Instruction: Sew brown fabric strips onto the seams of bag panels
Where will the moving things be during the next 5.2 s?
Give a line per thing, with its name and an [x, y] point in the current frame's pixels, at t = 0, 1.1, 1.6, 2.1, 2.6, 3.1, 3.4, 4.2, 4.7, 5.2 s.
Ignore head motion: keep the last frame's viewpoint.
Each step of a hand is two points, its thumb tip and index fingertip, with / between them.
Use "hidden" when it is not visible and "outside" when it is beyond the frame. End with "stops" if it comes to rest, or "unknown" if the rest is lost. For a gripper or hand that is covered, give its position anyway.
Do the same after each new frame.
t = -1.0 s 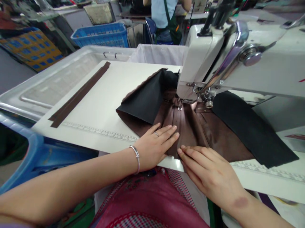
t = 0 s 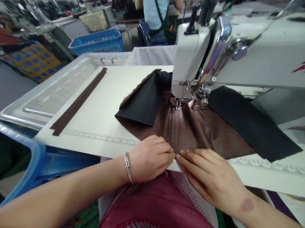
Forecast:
brown bag panel with black lining: [191, 122] [183, 108] [170, 94] [166, 87] [164, 83] [141, 100] [131, 112] [135, 109] stops
short brown fabric strip: hidden hidden hidden hidden hidden hidden hidden [289, 135] [181, 140] [174, 108]
left hand: [175, 158]/[177, 153] [171, 135]/[176, 132] [172, 120]/[176, 118] [172, 112]/[176, 110] [164, 105]/[158, 91] [157, 159]/[169, 139] [165, 132]/[171, 115] [183, 143]/[189, 136] [192, 136]/[189, 132] [172, 108]/[175, 110]
right hand: [188, 170]/[177, 158] [185, 144]/[179, 132] [182, 130]/[179, 118] [181, 125]/[180, 112] [181, 124]/[180, 113] [176, 134]/[166, 126] [199, 145]/[197, 141] [272, 164]/[264, 151] [174, 194]/[160, 184] [183, 131]/[177, 131]

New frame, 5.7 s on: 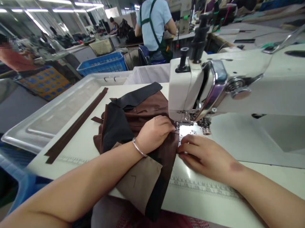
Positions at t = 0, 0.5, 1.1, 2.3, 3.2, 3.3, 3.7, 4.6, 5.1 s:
brown bag panel with black lining: [137, 136] [137, 139] [136, 137] [142, 140] [137, 138] [137, 139] [137, 136] [139, 139] [139, 136]
short brown fabric strip: [174, 130] [176, 134] [176, 132] [163, 131] [177, 132] [177, 133] [177, 133] hidden hidden
left hand: [173, 130]/[176, 131] [172, 133]/[176, 134] [170, 132]/[176, 134] [144, 122]/[151, 120] [172, 129]/[174, 131] [173, 132]/[174, 132] [174, 134]/[175, 134] [173, 133]/[176, 134] [173, 130]/[176, 132]
right hand: [184, 153]/[178, 153] [188, 146]/[181, 140] [187, 144]/[181, 136] [189, 149]/[182, 135] [189, 144]/[181, 134] stops

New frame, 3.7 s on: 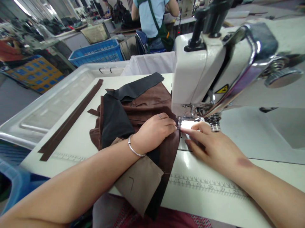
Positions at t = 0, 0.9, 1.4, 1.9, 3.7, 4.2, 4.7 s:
brown bag panel with black lining: [136, 132] [137, 135] [137, 132] [143, 130] [264, 199] [249, 185] hidden
left hand: [176, 129]/[176, 130] [174, 128]/[177, 130] [174, 125]/[177, 127] [138, 106]/[145, 98] [209, 180]/[201, 144] [221, 206]/[210, 195] unknown

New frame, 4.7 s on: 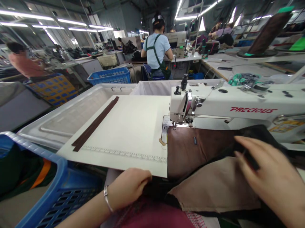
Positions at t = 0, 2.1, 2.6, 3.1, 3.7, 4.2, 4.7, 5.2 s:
brown bag panel with black lining: hidden [194, 155] [194, 155] [194, 155] [194, 155] [194, 155] [205, 157] [201, 156]
long brown fabric strip: [97, 123] [102, 115] [102, 114] [119, 132] [169, 177] [170, 164] [166, 168] [171, 166]

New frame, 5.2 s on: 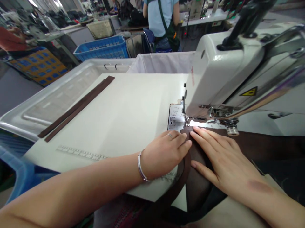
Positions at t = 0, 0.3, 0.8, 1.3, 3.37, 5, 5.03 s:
brown bag panel with black lining: [234, 177] [233, 174] [235, 174] [235, 175] [225, 189] [241, 197] [245, 200]
long brown fabric strip: [180, 182] [179, 177] [181, 175] [181, 176] [198, 223] stops
left hand: [186, 152]/[192, 144] [185, 149]/[190, 139] [184, 147]/[190, 137] [185, 144]/[192, 135] unknown
right hand: [193, 161]/[192, 134] [191, 161]/[191, 133] [192, 159]/[193, 132] [192, 157]/[194, 130] outside outside/[235, 227] outside/[232, 218]

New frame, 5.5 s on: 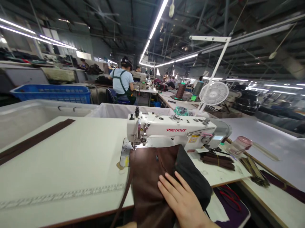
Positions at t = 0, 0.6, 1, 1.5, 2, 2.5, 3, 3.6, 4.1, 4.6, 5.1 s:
brown bag panel with black lining: [162, 184] [167, 189] [164, 189] [164, 189] [165, 185] [161, 177] [162, 170] [163, 164] [162, 161] [154, 166] [142, 171]
long brown fabric strip: [124, 198] outside outside [125, 175] [129, 209] [131, 198] [136, 188] [140, 172] [127, 172] stops
right hand: [170, 200]/[158, 187] outside/[136, 227] outside/[135, 225] outside/[135, 225] outside/[136, 227] [144, 225]/[136, 215] [152, 197]/[137, 190] [146, 177]/[138, 176] [145, 180]/[135, 172] [140, 181]/[136, 177] [134, 180]/[131, 183]

